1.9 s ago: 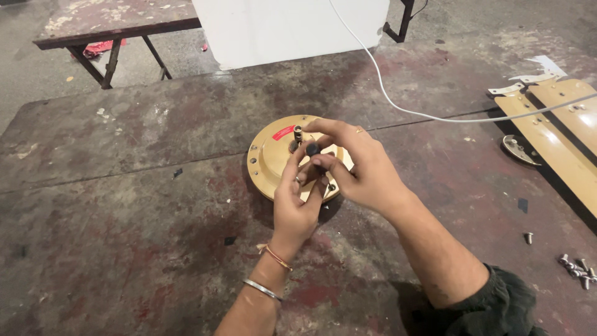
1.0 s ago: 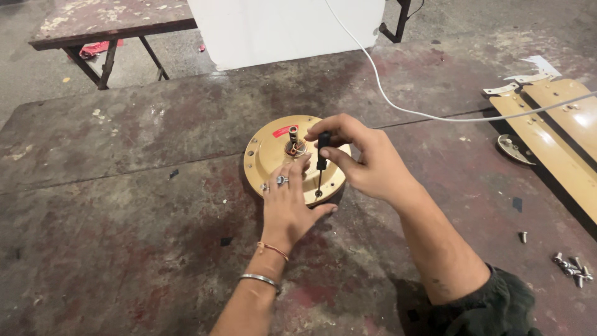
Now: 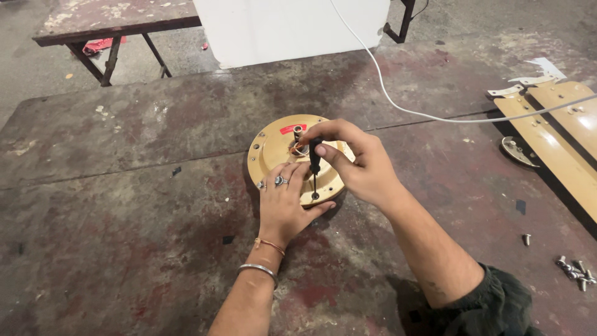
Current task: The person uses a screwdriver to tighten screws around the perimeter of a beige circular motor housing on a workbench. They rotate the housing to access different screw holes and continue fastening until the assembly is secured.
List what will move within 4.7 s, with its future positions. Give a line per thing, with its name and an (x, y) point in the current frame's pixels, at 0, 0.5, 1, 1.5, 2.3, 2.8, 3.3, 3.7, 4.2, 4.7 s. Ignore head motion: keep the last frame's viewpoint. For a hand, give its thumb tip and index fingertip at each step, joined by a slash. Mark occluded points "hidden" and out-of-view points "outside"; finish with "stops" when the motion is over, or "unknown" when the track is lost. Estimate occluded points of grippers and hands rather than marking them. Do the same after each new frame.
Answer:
right hand: (317, 152)/(310, 135) (316, 148)/(309, 133) (321, 147)/(315, 128) (322, 144)/(314, 127) (314, 154)/(312, 133) (318, 148)/(313, 128) (324, 141)/(314, 121) (320, 146)/(316, 115) stops

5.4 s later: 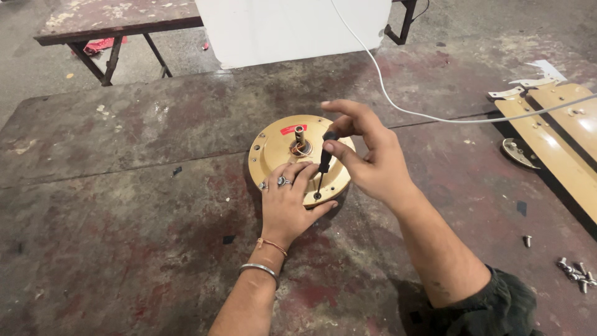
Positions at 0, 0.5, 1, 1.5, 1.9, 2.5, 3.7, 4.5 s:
left hand: (335, 204)/(315, 168) (335, 204)/(313, 167) (336, 204)/(313, 168) (336, 204)/(316, 167) (337, 203)/(315, 166) (338, 204)/(315, 166) (243, 164)/(233, 157) (324, 190)/(306, 167)
right hand: (327, 145)/(326, 112) (327, 149)/(321, 132) (320, 157)/(317, 135) (330, 157)/(325, 144) (324, 160)/(317, 146) (321, 158)/(324, 138) (316, 163)/(327, 115) (326, 148)/(327, 125)

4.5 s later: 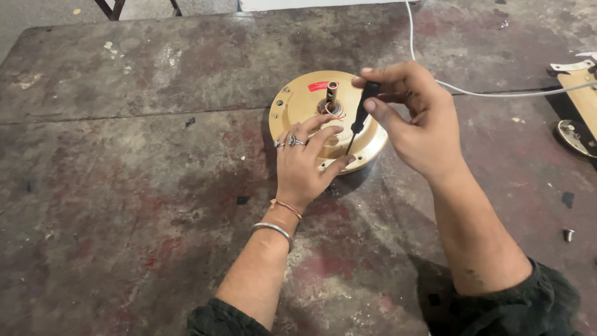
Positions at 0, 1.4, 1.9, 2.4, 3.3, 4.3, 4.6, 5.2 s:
black-handled screwdriver: (360, 118) (361, 123) (362, 123) (356, 128) (357, 123) (354, 129) stops
left hand: (354, 158)/(337, 130) (349, 152)/(352, 143) (351, 151)/(351, 144) (354, 154)/(354, 150) (353, 154)/(347, 150) (357, 160)/(341, 155) stops
right hand: (367, 109)/(373, 82) (372, 110)/(365, 81) (379, 105)/(375, 82) (368, 116)/(362, 96) (368, 109)/(379, 81) (358, 115)/(371, 86) stops

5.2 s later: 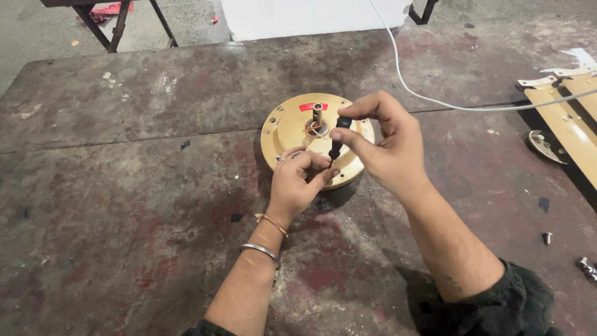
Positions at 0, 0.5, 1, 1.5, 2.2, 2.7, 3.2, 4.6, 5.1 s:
right hand: (334, 133)/(341, 109) (334, 132)/(342, 111) (327, 145)/(339, 114) (331, 140)/(338, 113) (340, 132)/(338, 114) (340, 131)/(338, 103) (336, 135)/(333, 116) stops

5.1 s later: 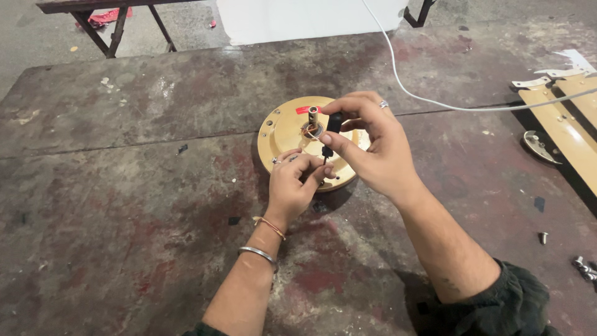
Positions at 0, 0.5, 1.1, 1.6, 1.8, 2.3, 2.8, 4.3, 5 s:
right hand: (329, 136)/(330, 111) (338, 134)/(334, 99) (330, 139)/(335, 99) (331, 135)/(339, 99) (334, 139)/(337, 102) (328, 142)/(330, 111) (333, 139)/(336, 108) (332, 135)/(340, 99) (337, 130)/(334, 99)

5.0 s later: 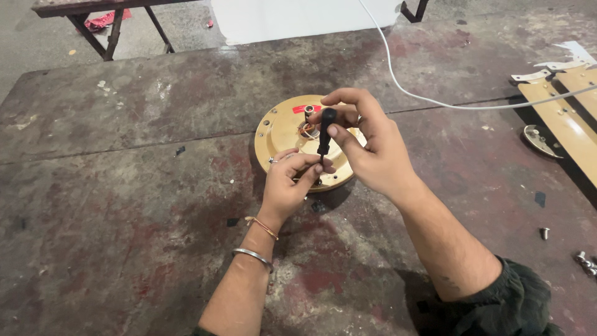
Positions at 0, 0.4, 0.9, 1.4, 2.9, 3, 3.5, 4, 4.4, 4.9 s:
right hand: (331, 128)/(327, 97) (328, 134)/(331, 97) (324, 134)/(334, 95) (318, 137)/(330, 108) (333, 134)/(332, 113) (335, 133)/(329, 115) (337, 133)/(336, 111) (324, 138)/(332, 108) (330, 136)/(325, 113) (332, 138)/(321, 116)

